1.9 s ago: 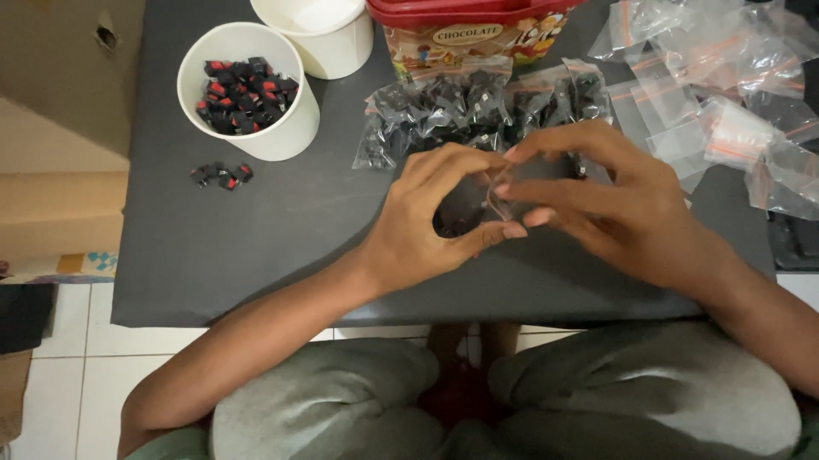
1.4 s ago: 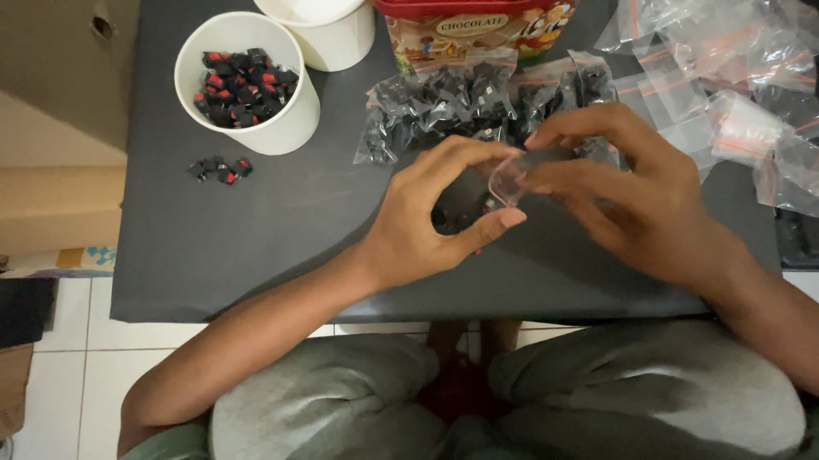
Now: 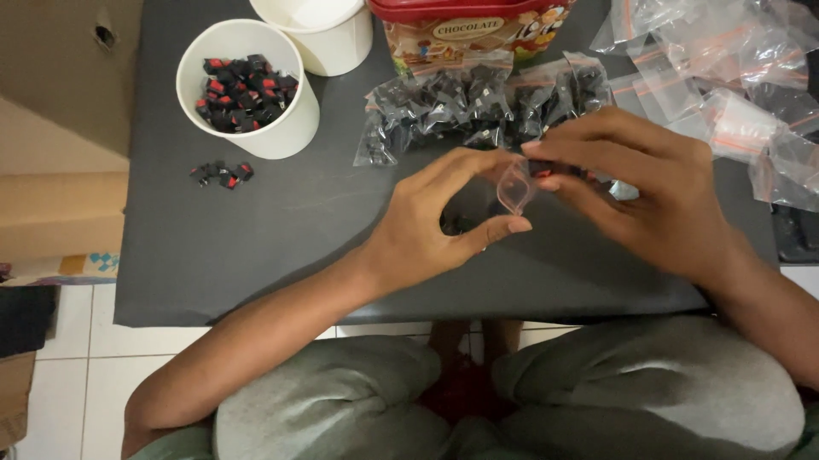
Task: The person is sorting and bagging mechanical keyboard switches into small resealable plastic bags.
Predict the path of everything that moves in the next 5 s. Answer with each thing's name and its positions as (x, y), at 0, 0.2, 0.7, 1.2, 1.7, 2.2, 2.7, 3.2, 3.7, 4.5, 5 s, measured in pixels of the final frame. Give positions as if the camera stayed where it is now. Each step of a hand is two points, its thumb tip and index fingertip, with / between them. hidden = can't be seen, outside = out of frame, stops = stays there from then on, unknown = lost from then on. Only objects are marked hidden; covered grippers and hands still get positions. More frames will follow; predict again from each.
small clear zip bag: (513, 189) (513, 190) (512, 186) (510, 184) (500, 180) (493, 174) (494, 173) (505, 179) (511, 185) (510, 194) (505, 194)
black and red switch: (541, 170) (537, 171) (533, 175) (519, 181) (498, 184) hidden hidden hidden hidden hidden hidden
black and red switch: hidden hidden hidden hidden hidden hidden hidden (554, 142) (560, 160) (528, 186) hidden
left hand: (523, 229)/(518, 162) (521, 229)/(518, 161) (523, 224)/(518, 155) (521, 217)/(517, 153) (516, 215)/(503, 151) (509, 203)/(501, 144) (506, 202)/(499, 140) (520, 215)/(510, 147) (520, 225)/(517, 156) (524, 231)/(522, 161) (523, 223)/(521, 159)
right hand: (544, 183)/(530, 147) (541, 179)/(528, 152) (540, 197)/(541, 163) (551, 198)/(531, 176) (540, 198)/(532, 190) (488, 267)/(479, 226) (510, 247)/(500, 240) (557, 160)/(551, 124) (569, 170)/(545, 143) (535, 198)/(526, 175) (521, 197)/(508, 174)

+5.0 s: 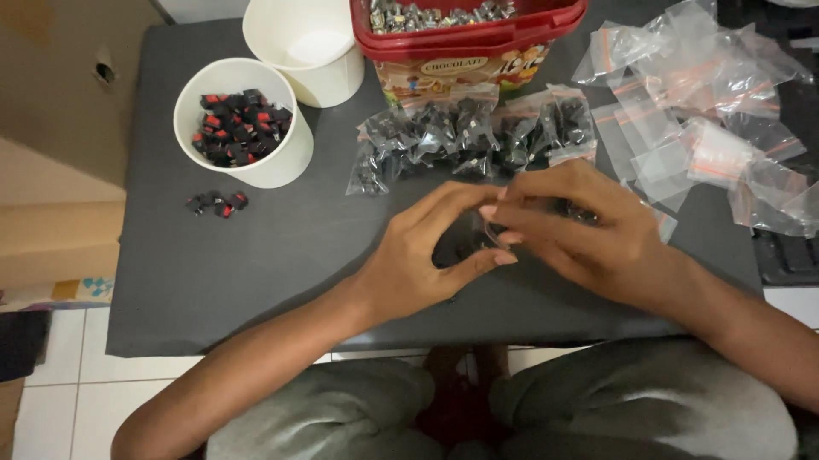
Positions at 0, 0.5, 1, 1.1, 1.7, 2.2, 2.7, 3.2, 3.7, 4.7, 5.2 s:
small clear zip bag: (490, 227) (492, 216) (490, 219) (487, 222) (481, 212) (485, 224) (488, 220) (498, 229) (469, 203) (476, 209) (490, 219)
black and red switch: hidden hidden hidden hidden hidden hidden (523, 188) (507, 217) hidden hidden hidden
black and red switch: hidden hidden hidden hidden hidden hidden hidden hidden hidden (502, 260) (533, 197)
left hand: (508, 257)/(505, 194) (496, 249)/(500, 187) (495, 248)/(501, 193) (497, 248)/(500, 198) (487, 235)/(495, 179) (484, 262)/(501, 176) (499, 258)/(497, 182) (508, 264)/(506, 194) (483, 232)/(480, 174) (486, 238)/(489, 175) (500, 249)/(495, 172)
right hand: (506, 229)/(493, 209) (515, 248)/(499, 212) (517, 222)/(488, 207) (512, 238)/(482, 217) (545, 203)/(529, 196) (490, 277)/(486, 268) (533, 210)/(528, 187) (529, 223)/(508, 218) (506, 261)/(492, 247) (509, 275)/(487, 267) (532, 223)/(537, 189)

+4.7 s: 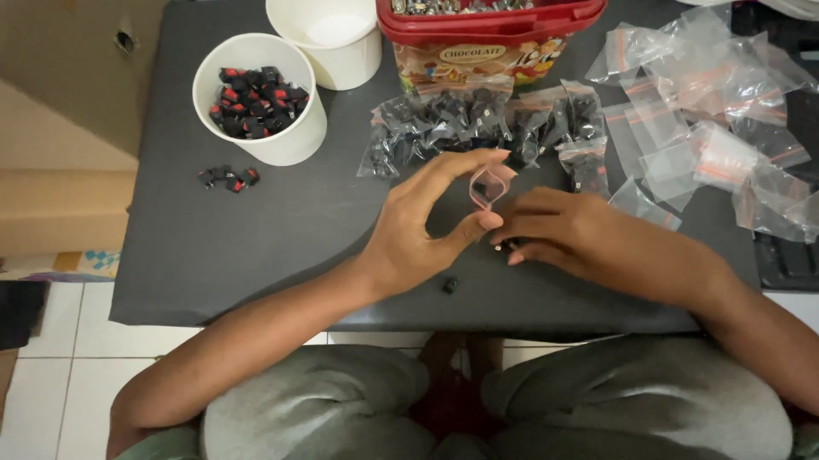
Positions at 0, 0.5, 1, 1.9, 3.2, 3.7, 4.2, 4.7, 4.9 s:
small clear zip bag: (488, 188) (501, 199) (503, 212) (497, 211) (494, 218) (489, 204) (493, 206) (504, 214) (503, 218)
black and red switch: (508, 244) (543, 181) (508, 208) hidden hidden hidden hidden hidden hidden
black and red switch: (450, 285) (450, 285) (450, 285) (450, 285) (450, 285) (450, 285) (491, 237) (543, 175) (513, 208)
left hand: (497, 216)/(502, 155) (508, 229)/(509, 153) (512, 243)/(515, 164) (501, 231)/(510, 169) (503, 234)/(510, 186) (495, 221)/(500, 171) (500, 231)/(504, 176) (508, 237)/(515, 182) (508, 238)/(511, 183)
right hand: (514, 259)/(492, 252) (541, 206)/(548, 173) (520, 242)/(521, 204) (525, 239)/(503, 220) (519, 231)/(502, 201) (458, 303)/(474, 242) (509, 256)/(490, 250) (550, 185)/(543, 163) (535, 206)/(513, 204)

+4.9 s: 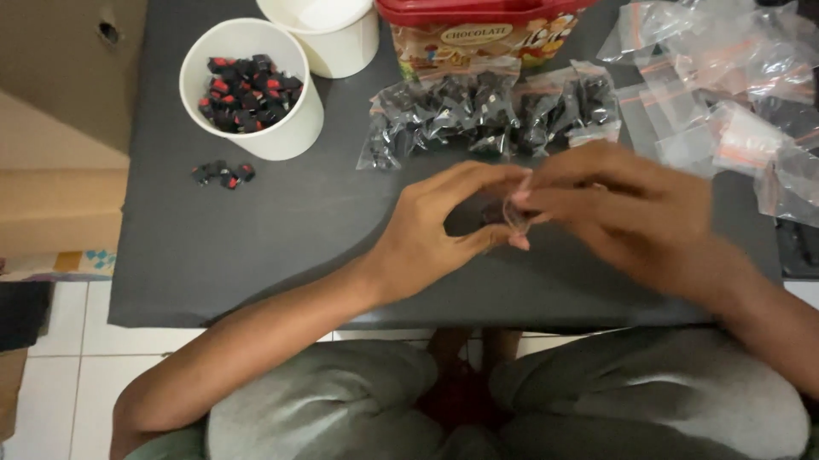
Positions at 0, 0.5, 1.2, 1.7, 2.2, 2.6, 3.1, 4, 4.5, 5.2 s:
small clear zip bag: (512, 212) (507, 210) (506, 215) (498, 217) (502, 207) (506, 188) (504, 190) (506, 211) (510, 192) (504, 212)
left hand: (518, 234)/(520, 175) (521, 232)/(524, 170) (510, 227)/(523, 177) (506, 224)/(524, 178) (519, 234)/(522, 163) (498, 205)/(521, 159) (503, 214)/(521, 159) (511, 225)/(527, 212) (507, 206)/(514, 180) (501, 203)/(500, 199)
right hand: (546, 200)/(524, 198) (524, 228)/(517, 204) (530, 204)/(517, 200) (514, 253)/(513, 206) (526, 225)/(519, 197) (536, 210)/(526, 183) (530, 212)/(514, 181) (546, 215)/(518, 204) (543, 218)/(545, 179) (535, 218)/(529, 195)

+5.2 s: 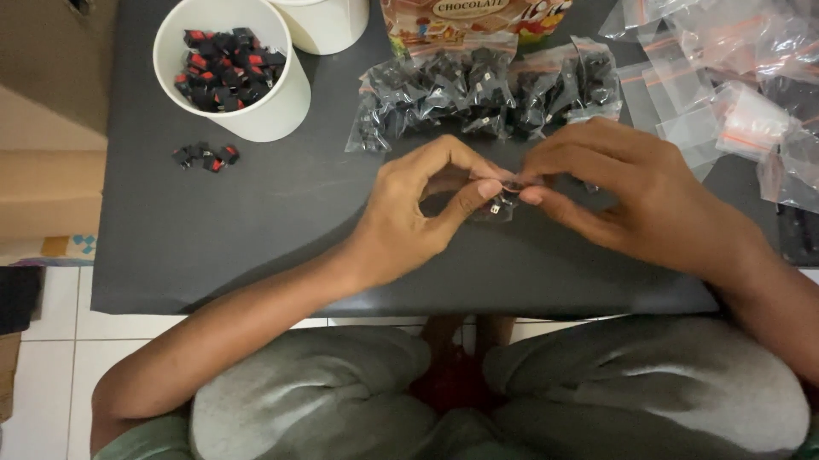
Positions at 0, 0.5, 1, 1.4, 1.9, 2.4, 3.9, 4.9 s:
small clear zip bag: (496, 198) (502, 203) (503, 213) (509, 208) (507, 221) (507, 204) (501, 221) (508, 212)
left hand: (493, 188)/(493, 184) (493, 195)/(499, 189) (498, 205)/(501, 199) (498, 202)/(498, 190) (498, 207)/(503, 206) (489, 198)/(489, 194) (497, 208)/(487, 217) (501, 213)/(493, 207)
right hand: (529, 204)/(523, 180) (529, 193)/(528, 179) (525, 205)/(525, 195) (543, 205)/(529, 181) (536, 210)/(529, 194) (542, 214)/(528, 190) (523, 214)/(524, 208) (517, 229)/(515, 214)

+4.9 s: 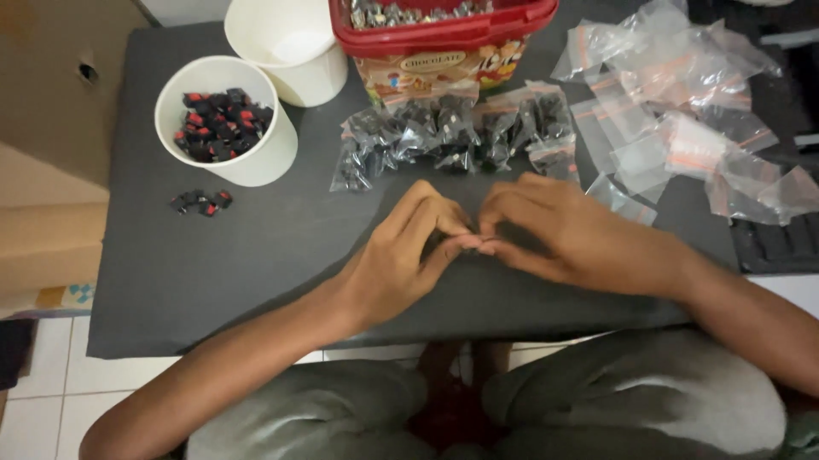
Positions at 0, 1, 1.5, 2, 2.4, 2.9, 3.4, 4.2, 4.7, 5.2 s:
small clear zip bag: (477, 239) (470, 240) (480, 243) (476, 254) (469, 243) (485, 263) (488, 215) (542, 162) (539, 165) (541, 169)
left hand: (470, 240)/(463, 235) (460, 230)/(460, 227) (467, 246)/(465, 235) (468, 239)/(454, 241) (456, 221)/(446, 221) (474, 258)/(454, 255) (480, 239)/(467, 204) (529, 201)/(519, 135) (515, 203)/(535, 142) (512, 208)/(534, 149)
right hand: (488, 254)/(486, 240) (491, 239)/(481, 221) (497, 219)/(496, 221) (488, 237)/(497, 227) (481, 262)/(462, 229) (487, 273)/(476, 246) (505, 226)/(508, 181) (554, 217)/(551, 190) (557, 207)/(544, 169) (565, 205)/(550, 172)

